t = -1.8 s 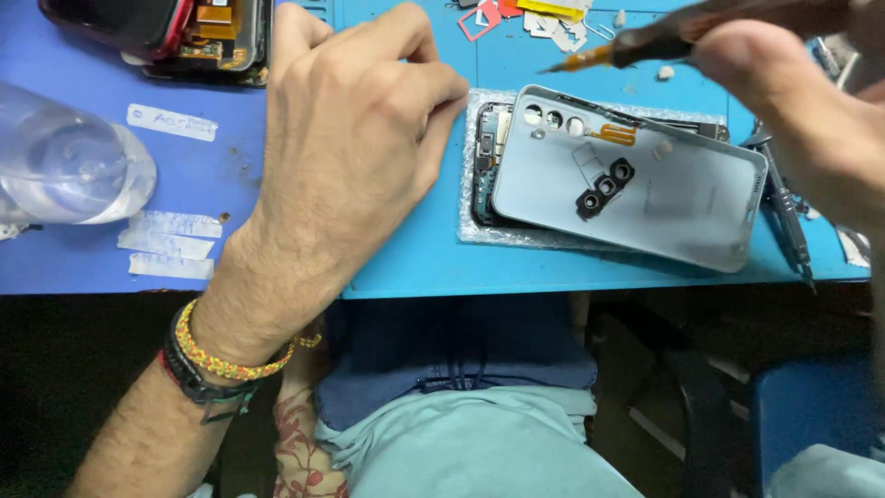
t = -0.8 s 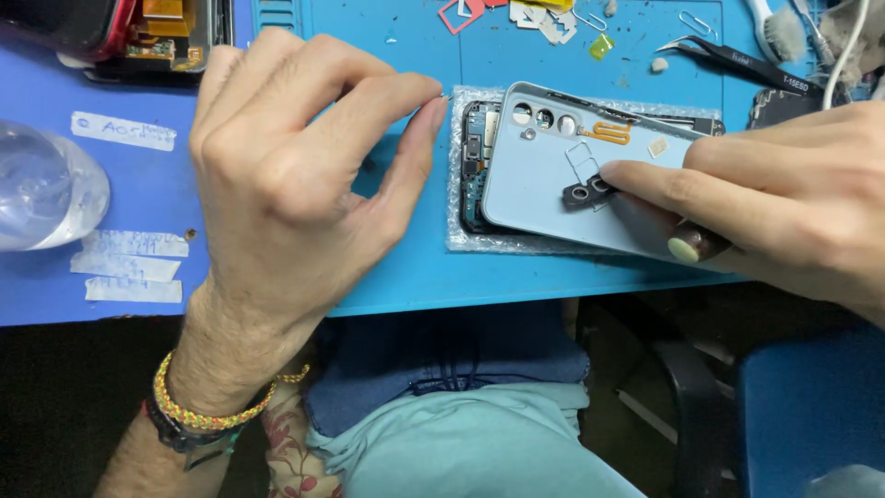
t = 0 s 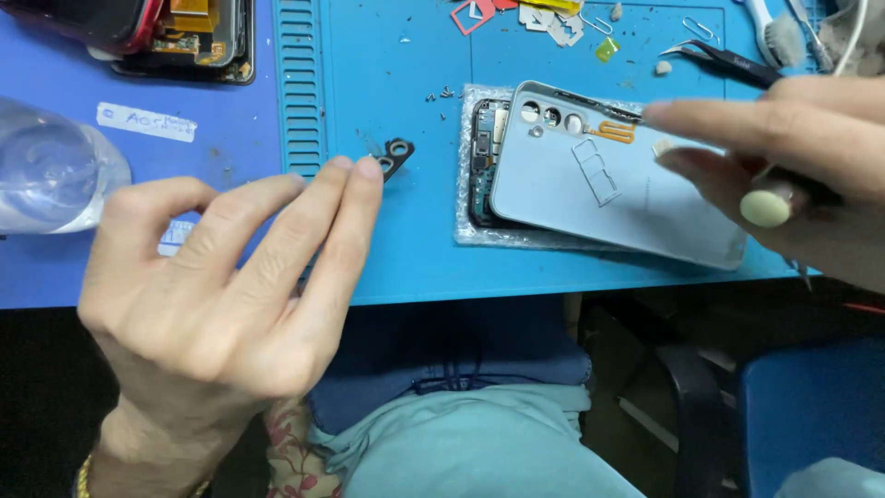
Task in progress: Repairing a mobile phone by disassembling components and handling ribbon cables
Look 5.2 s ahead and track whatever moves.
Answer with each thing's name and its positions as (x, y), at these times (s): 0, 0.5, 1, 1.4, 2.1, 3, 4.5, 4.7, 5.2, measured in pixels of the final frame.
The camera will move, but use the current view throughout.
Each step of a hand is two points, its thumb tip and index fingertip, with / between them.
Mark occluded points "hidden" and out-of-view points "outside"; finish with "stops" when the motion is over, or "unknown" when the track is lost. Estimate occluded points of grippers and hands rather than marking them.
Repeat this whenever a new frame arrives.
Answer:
light blue SIM tray: (596, 172) (596, 172) (606, 177) (412, 146) (420, 172) stops
red and white microSD card: (661, 147) hidden hidden hidden (662, 142) (663, 174) (668, 174) (669, 191) (538, 172)
brown-handled screwdriver: (781, 198) (720, 228) (697, 204) (453, 180) (770, 191) (713, 183) (735, 226) (741, 226) (400, 167)
left hand: (345, 174)/(369, 169) (386, 223)/(369, 196) (374, 225)/(358, 206) (338, 236)/(343, 207) (383, 232)/(382, 212) (377, 221)/(386, 202) (365, 232)/(370, 219) (365, 231)/(370, 218) (346, 241)/(354, 225)
right hand: (684, 182)/(653, 100) (638, 229)/(613, 132) (654, 202)/(595, 150) (458, 82)/(449, 122) (715, 175)/(677, 134) (716, 157)/(677, 143) (714, 213)/(676, 163) (702, 221)/(678, 180) (446, 98)/(424, 130)

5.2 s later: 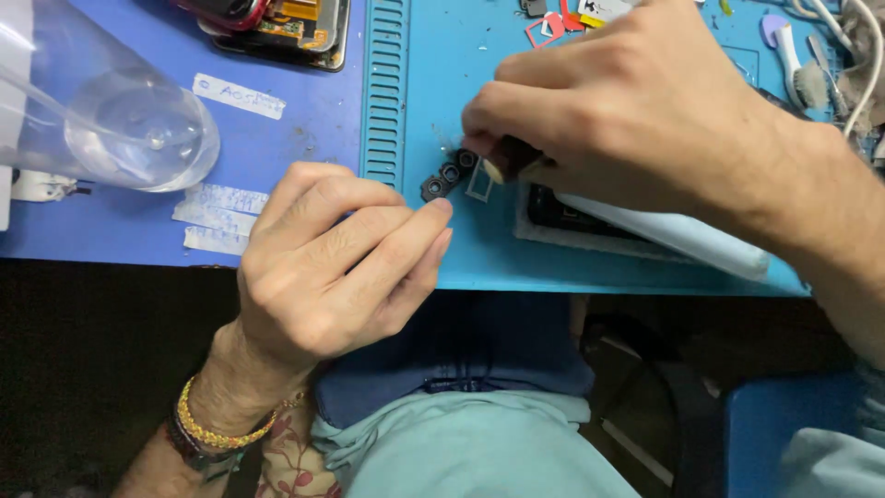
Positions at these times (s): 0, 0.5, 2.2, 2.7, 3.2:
light blue phone back cover: (671, 230) (671, 230) (844, 186) (720, 134) (679, 332)
red and white microSD card: (588, 182) (453, 145) stops
brown-handled screwdriver: (514, 156) (799, 82) (876, 139) stops
orange ribbon cable: (666, 143) (666, 143) hidden hidden (648, 265)
left hand: (440, 221)/(446, 208) (438, 224)/(436, 206) (593, 164)/(595, 50) (638, 196)/(602, 6) (618, 314)/(625, 302)
right hand: (525, 105)/(502, 131) (713, 99)/(731, 13) unknown

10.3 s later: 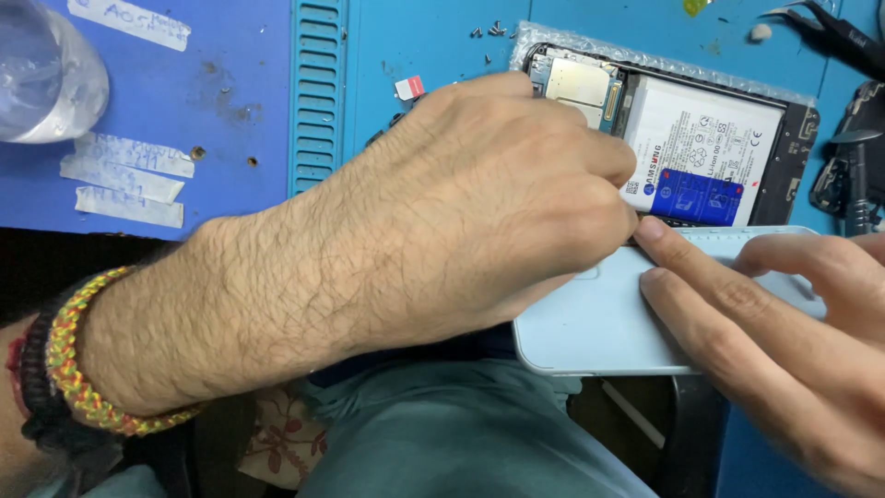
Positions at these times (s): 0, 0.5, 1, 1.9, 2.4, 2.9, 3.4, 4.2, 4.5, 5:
light blue phone back cover: hidden hidden (685, 294) (666, 286) (675, 291) (679, 285) (674, 283) hidden hidden (685, 269)
orange ribbon cable: hidden (628, 235) (618, 229) (601, 217) (604, 214) (629, 202) (640, 192) hidden hidden hidden
left hand: (568, 216)/(537, 253) (596, 199)/(551, 217) (600, 172)/(576, 185) (591, 155)/(550, 172) (549, 145)/(532, 188) (576, 153)/(537, 212) (595, 172)/(551, 211) (598, 166)/(563, 212) (593, 180)/(595, 201) (622, 174)/(615, 169)

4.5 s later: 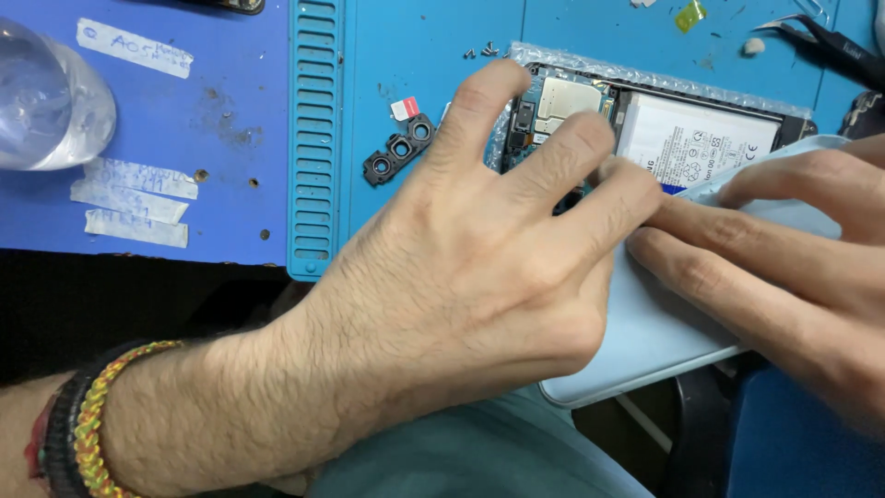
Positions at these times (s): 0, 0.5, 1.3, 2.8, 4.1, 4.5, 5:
light blue phone back cover: hidden (686, 285) (683, 276) (690, 277) (659, 317) (688, 329) (727, 326)
orange ribbon cable: hidden hidden (614, 209) (606, 211) (634, 215) stops
left hand: (588, 205)/(592, 223) (618, 199)/(611, 191) (574, 161)/(551, 197) (584, 203)/(647, 172) (567, 327)/(589, 307) (597, 346)/(613, 309) (635, 329)/(657, 321)

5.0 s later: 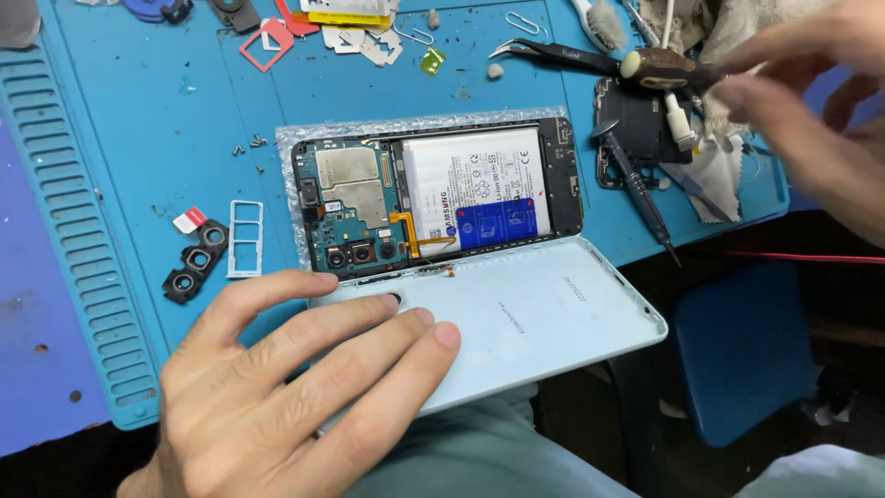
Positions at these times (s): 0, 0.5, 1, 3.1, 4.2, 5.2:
light blue phone back cover: (491, 326) (486, 319) (487, 322) (447, 338) (471, 316) (486, 310)
brown-handled screwdriver: (678, 69) (665, 31) (665, 31) hidden hidden hidden
black motherboard cover plate: (640, 131) (640, 131) (644, 126) (319, 197) (287, 214) (403, 205)
left hand: (407, 362)/(444, 340) (413, 351)/(440, 342) (407, 357)/(438, 343) (368, 360)/(401, 346) outside/(368, 303) (376, 274)/(344, 179)
right hand: (725, 92)/(723, 79) (674, 174)/(644, 106) (667, 181)/(649, 77) (403, 237)/(357, 140) (584, 376)/(515, 301) (560, 334)/(471, 266)

